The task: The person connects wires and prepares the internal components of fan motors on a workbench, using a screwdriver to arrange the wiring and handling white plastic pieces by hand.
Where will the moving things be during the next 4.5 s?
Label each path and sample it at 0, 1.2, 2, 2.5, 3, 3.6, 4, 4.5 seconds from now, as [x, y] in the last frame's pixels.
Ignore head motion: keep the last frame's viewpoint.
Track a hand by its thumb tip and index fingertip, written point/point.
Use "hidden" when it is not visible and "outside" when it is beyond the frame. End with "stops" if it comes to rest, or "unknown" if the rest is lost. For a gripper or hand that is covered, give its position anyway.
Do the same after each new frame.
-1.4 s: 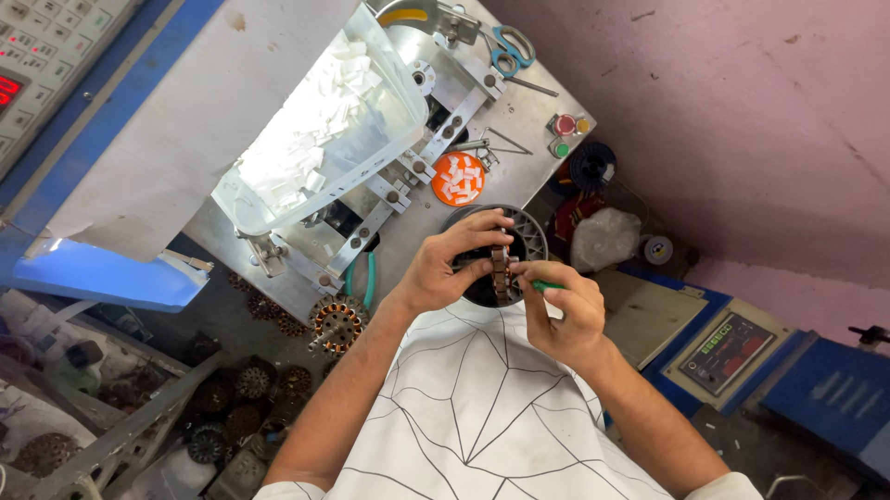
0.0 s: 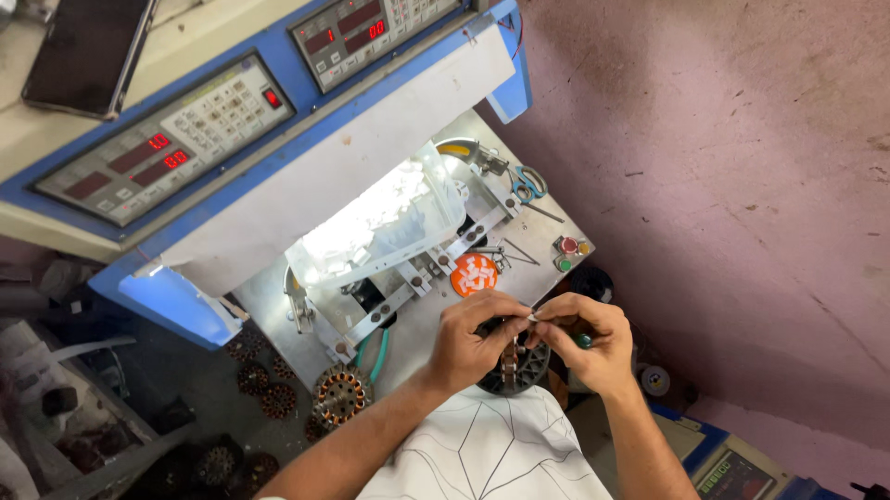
green-handled screwdriver: [584, 342] hidden hidden hidden hidden [541, 263] stops
copper-wound motor stator with shaft: [510, 364] [504, 361] [506, 362] [508, 362] [510, 362] [495, 348] stops
small white plastic piece: [533, 317] [515, 355] [515, 357] [515, 358] hidden hidden hidden hidden
left hand: [525, 323]/[524, 310] [497, 365]/[513, 337] [499, 359]/[512, 338] [501, 367]/[517, 337] [497, 360]/[515, 334] [509, 385]/[509, 302] [502, 396]/[507, 315] [507, 405]/[501, 320]
right hand: [540, 325]/[541, 320] [519, 363]/[523, 356] [516, 371]/[518, 358] [519, 362]/[521, 351] [517, 361]/[524, 351] [537, 262]/[545, 241] [522, 208]/[524, 201] [399, 214]/[396, 211]

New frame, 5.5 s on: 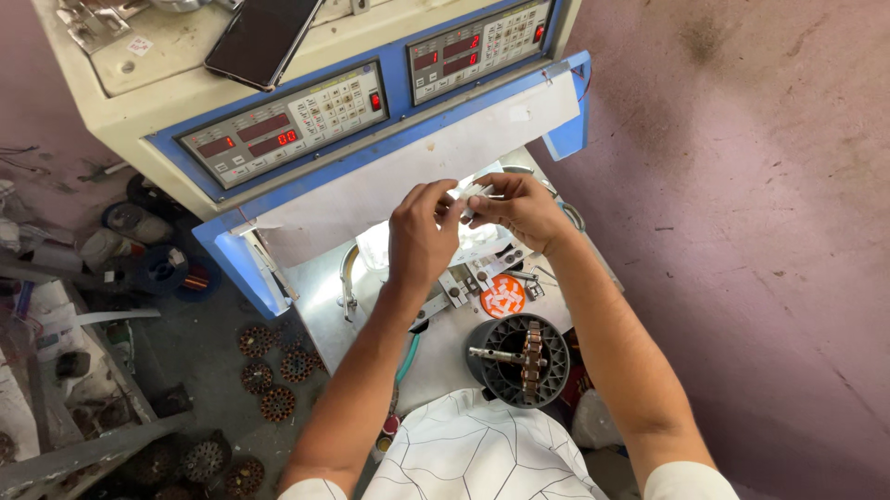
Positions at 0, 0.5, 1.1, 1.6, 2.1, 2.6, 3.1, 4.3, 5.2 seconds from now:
bunch of white plastic pieces: [477, 196] [492, 199] hidden hidden hidden hidden hidden [577, 382] hidden
small white plastic piece: hidden [485, 195] [521, 294] [551, 376] [551, 362] [547, 352] [542, 351] hidden hidden
left hand: [462, 205]/[452, 184] [474, 197]/[478, 184] [517, 288]/[514, 281] [545, 378]/[545, 371] [539, 369]/[542, 358] [537, 356]/[533, 343] [527, 350]/[531, 343] [575, 369]/[579, 360] [589, 399]/[591, 394]
right hand: [476, 199]/[468, 191] [503, 151]/[496, 182] [560, 292]/[553, 295] [551, 390]/[558, 382] [551, 373]/[559, 357] [553, 354]/[553, 344] [549, 358]/[551, 349] [602, 332]/[554, 334] [597, 344]/[564, 353]

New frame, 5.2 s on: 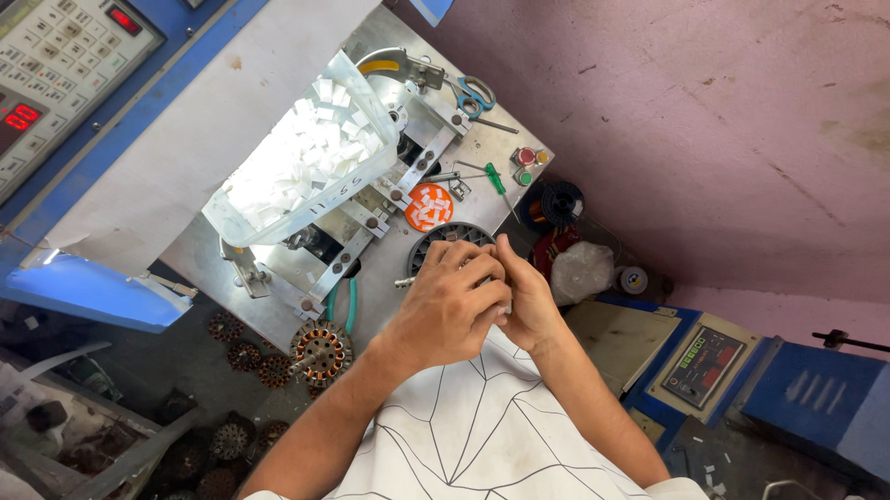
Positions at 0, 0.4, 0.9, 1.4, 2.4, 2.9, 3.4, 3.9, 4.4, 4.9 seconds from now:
small white plastic piece: hidden [490, 259] [470, 293] [471, 256] [470, 266] hidden hidden hidden hidden hidden
left hand: [501, 306]/[499, 302] [484, 260]/[485, 251] [460, 301]/[461, 295] [471, 306]/[445, 227] [456, 281]/[445, 258] [456, 278]/[452, 258] [449, 267]/[451, 259] [451, 273]/[452, 262] [482, 291]/[481, 284] [489, 289]/[483, 281]
right hand: [509, 238]/[479, 259] [494, 271]/[496, 264] [475, 303]/[479, 296] [480, 266]/[480, 252] [478, 269]/[479, 248] [470, 267]/[471, 257] [475, 268]/[474, 259] [477, 270]/[475, 264] [515, 253]/[480, 243] [513, 242]/[486, 266]

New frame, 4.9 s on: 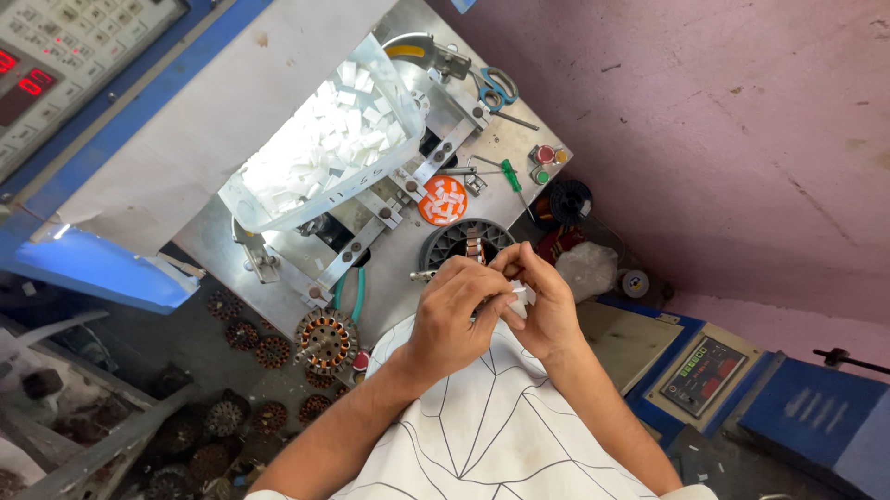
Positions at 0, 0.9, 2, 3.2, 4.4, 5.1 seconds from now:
small white plastic piece: hidden [499, 295] [484, 257] [489, 264] hidden hidden
left hand: [509, 292]/[505, 284] [489, 292]/[491, 288] [497, 312]/[480, 227] [469, 271]/[469, 262] [472, 267]/[470, 256] [493, 281]/[478, 261]
right hand: [533, 244]/[503, 266] [505, 299]/[510, 294] [492, 261]/[493, 250] [491, 269]/[493, 261] [499, 268]/[500, 258] [513, 266]/[502, 256]

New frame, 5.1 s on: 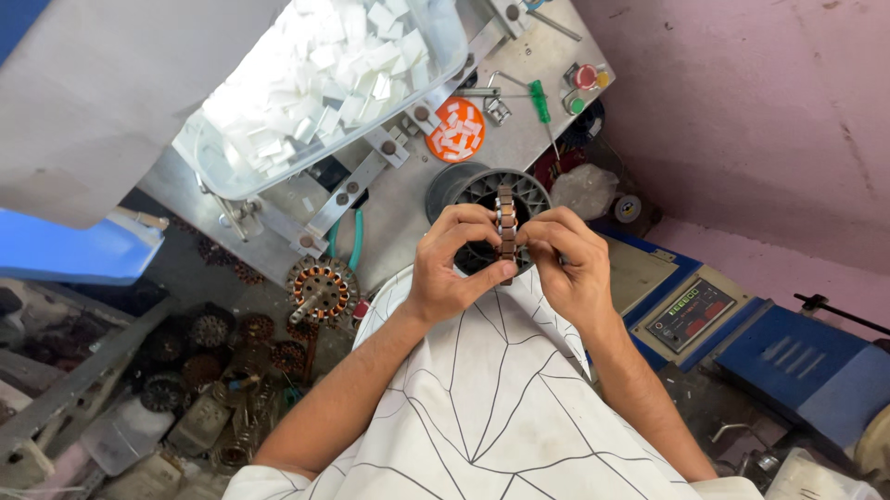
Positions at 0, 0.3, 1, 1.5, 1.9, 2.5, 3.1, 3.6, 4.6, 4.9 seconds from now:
copper-wound motor stator with shaft: [508, 232] [519, 237] [504, 253] [495, 274] [494, 294] [357, 301] [308, 225] [337, 249] stops
copper-wound motor stator with shaft: [323, 290] [323, 290] [323, 290] [323, 290] [323, 290] [323, 290] [323, 290] [323, 290] [457, 255] [478, 242]
small white plastic piece: hidden hidden hidden [534, 222] [569, 255] hidden hidden [553, 260] [509, 220] [516, 243]
left hand: [511, 267]/[496, 242] [492, 250]/[489, 234] [480, 238]/[474, 233] [488, 268]/[479, 244] [506, 311]/[486, 231] [400, 276]/[360, 233] [361, 220]/[348, 207] [355, 265]/[348, 258] [405, 285]/[416, 277] [431, 256]/[434, 243]
right hand: [534, 245]/[524, 236] [518, 252]/[524, 243] [506, 248]/[507, 239] [549, 215]/[549, 217] [582, 239]/[576, 234] [556, 236]/[556, 251] [559, 239]/[558, 255] [560, 236]/[558, 240] [524, 221]/[524, 216] [531, 245]/[532, 235]

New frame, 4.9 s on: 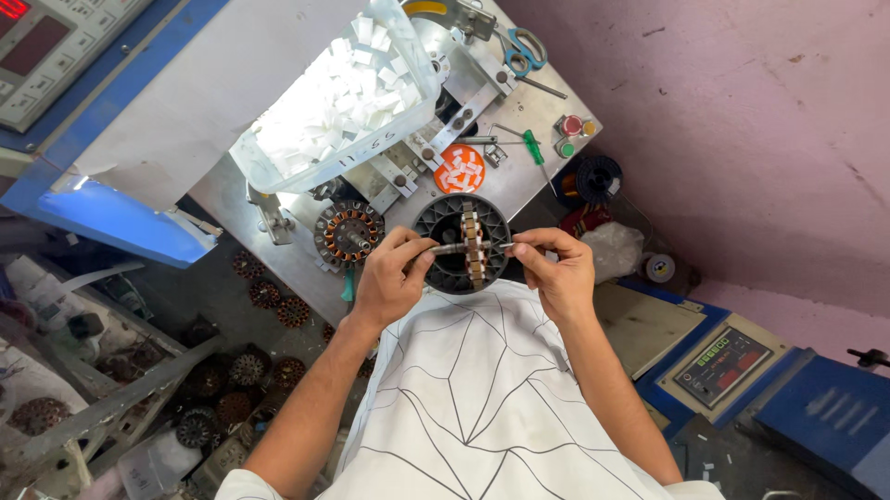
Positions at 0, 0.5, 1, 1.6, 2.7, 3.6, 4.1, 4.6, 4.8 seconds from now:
small white plastic piece: [506, 247] [482, 282] [470, 283] [471, 251] hidden hidden hidden hidden hidden
small white plastic piece: hidden hidden hidden hidden hidden [485, 255] [509, 268] [503, 274] [504, 276]
left hand: [428, 254]/[431, 243] [476, 293]/[473, 281] [464, 290]/[462, 285] [456, 262]/[453, 249] [448, 257]/[448, 244] [475, 251]/[471, 241] [498, 275]/[501, 264] [492, 279]/[493, 266] [489, 275]/[486, 266]
right hand: [519, 249]/[520, 240] [491, 300]/[493, 286] [475, 288]/[474, 270] [478, 257]/[481, 248] [473, 257]/[474, 246] [497, 278]/[508, 267] [516, 272]/[521, 264] [513, 279]/[521, 275] [516, 287]/[522, 287]

